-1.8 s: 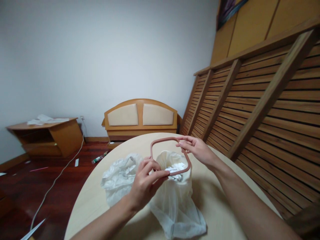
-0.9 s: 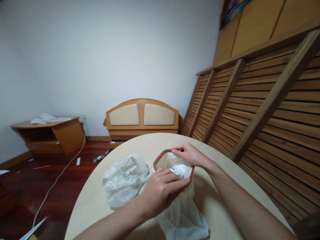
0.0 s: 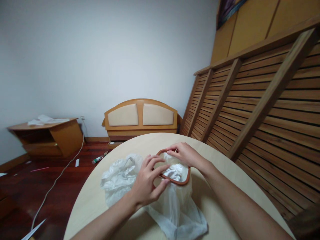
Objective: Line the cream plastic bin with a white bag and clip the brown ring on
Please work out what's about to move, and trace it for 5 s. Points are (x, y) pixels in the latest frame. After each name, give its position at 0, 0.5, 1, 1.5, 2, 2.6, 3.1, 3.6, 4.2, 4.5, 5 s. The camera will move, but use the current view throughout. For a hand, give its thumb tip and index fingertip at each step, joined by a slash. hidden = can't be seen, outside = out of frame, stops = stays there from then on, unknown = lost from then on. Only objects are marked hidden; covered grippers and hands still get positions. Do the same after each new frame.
brown plastic ring: (173, 167) (172, 169) (175, 169) (176, 169) (176, 170) (173, 157) (143, 128) (133, 135) stops
cream plastic bin: (173, 187) (173, 187) (173, 187) (176, 190) (176, 193) (175, 179) (146, 141) (135, 145) stops
white plastic liner bag: (177, 206) (177, 206) (177, 206) (178, 207) (178, 209) (176, 192) (149, 143) (140, 147) (138, 147) stops
left hand: (168, 180)/(172, 167) (161, 180)/(158, 176) (159, 178)/(164, 174) (162, 180)/(167, 177) (162, 181)/(165, 179) (163, 166)/(167, 166) (146, 134)/(145, 135) (144, 148)/(139, 139) (136, 166)/(130, 159) (157, 172)/(154, 160) (173, 171)/(173, 163)
right hand: (167, 152)/(162, 151) (164, 152)/(162, 153) (170, 148)/(169, 155) (174, 182)/(171, 155) (175, 191)/(171, 159) (192, 173)/(187, 158) (187, 178)/(182, 165) (184, 183)/(179, 170) (182, 183)/(180, 173) (181, 174)/(179, 168) (179, 169)/(178, 162)

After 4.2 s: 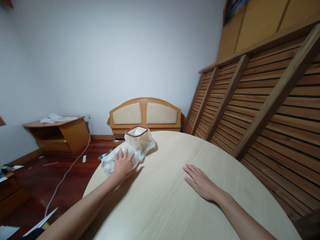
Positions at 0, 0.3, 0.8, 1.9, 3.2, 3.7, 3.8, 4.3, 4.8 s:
brown plastic ring: (137, 132) (137, 132) (137, 132) (137, 132) (138, 131) (142, 131) (146, 132) (171, 140) (176, 144)
cream plastic bin: (138, 141) (138, 141) (138, 141) (138, 141) (139, 141) (144, 141) (148, 142) (171, 153) (176, 159)
white plastic liner bag: (142, 144) (142, 144) (142, 144) (142, 144) (145, 145) (148, 145) (153, 146) (173, 161) (178, 167)
left hand: (140, 161)/(135, 154) (161, 167)/(158, 155) (176, 166)/(176, 159) (173, 163)/(174, 156) (149, 134)/(149, 129) (147, 134)/(148, 134) (151, 135)/(152, 134) (169, 146)/(171, 147) (177, 151)/(179, 149)
right hand: (185, 178)/(183, 169) (184, 169)/(182, 164) (181, 165)/(181, 159) (176, 159)/(176, 154) (177, 162)/(176, 156) (177, 162)/(177, 156) (177, 162)/(176, 156) (188, 138)/(186, 139) (180, 141)/(177, 141)

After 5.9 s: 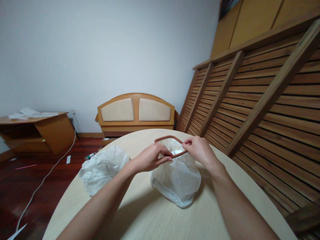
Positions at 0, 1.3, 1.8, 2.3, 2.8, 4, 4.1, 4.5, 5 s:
brown plastic ring: (171, 147) (183, 154) (179, 149) (174, 147) (174, 146) (177, 145) (178, 144) (196, 135) (205, 154)
cream plastic bin: (174, 166) (182, 176) (180, 172) (177, 168) (177, 167) (177, 166) (177, 166) (177, 166) (175, 164)
white plastic liner bag: (176, 178) (184, 192) (182, 185) (179, 180) (179, 179) (179, 178) (179, 178) (179, 178) (177, 175)
left hand: (174, 161)/(174, 160) (181, 173)/(181, 173) (178, 166)/(179, 165) (179, 163)/(179, 162) (178, 162)/(180, 160) (173, 157)/(176, 156) (174, 159)/(178, 154) (174, 161)/(175, 162) (170, 156)/(170, 160)
right hand: (185, 145)/(183, 148) (187, 142)/(185, 144) (185, 142)/(179, 139) (182, 139)/(176, 136) (182, 139)/(176, 137) (184, 141)/(182, 138) (186, 139)/(185, 137) (205, 134)/(206, 133) (212, 151)/(213, 151)

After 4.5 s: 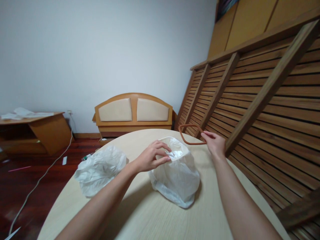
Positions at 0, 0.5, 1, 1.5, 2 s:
brown plastic ring: (193, 135) (201, 153) (201, 154) (200, 149) (200, 149)
cream plastic bin: (174, 165) (172, 163) (171, 160) stops
white plastic liner bag: (175, 177) (174, 174) (174, 171) (174, 170) (172, 168)
left hand: (171, 160)/(172, 162) (167, 156)/(167, 159) (161, 160)/(163, 149) (161, 159)/(162, 148) (155, 154)/(155, 141)
right hand: (202, 134)/(203, 132) (208, 151)/(209, 150) (193, 155)/(197, 149) (194, 153)/(192, 149) (187, 149)/(186, 153)

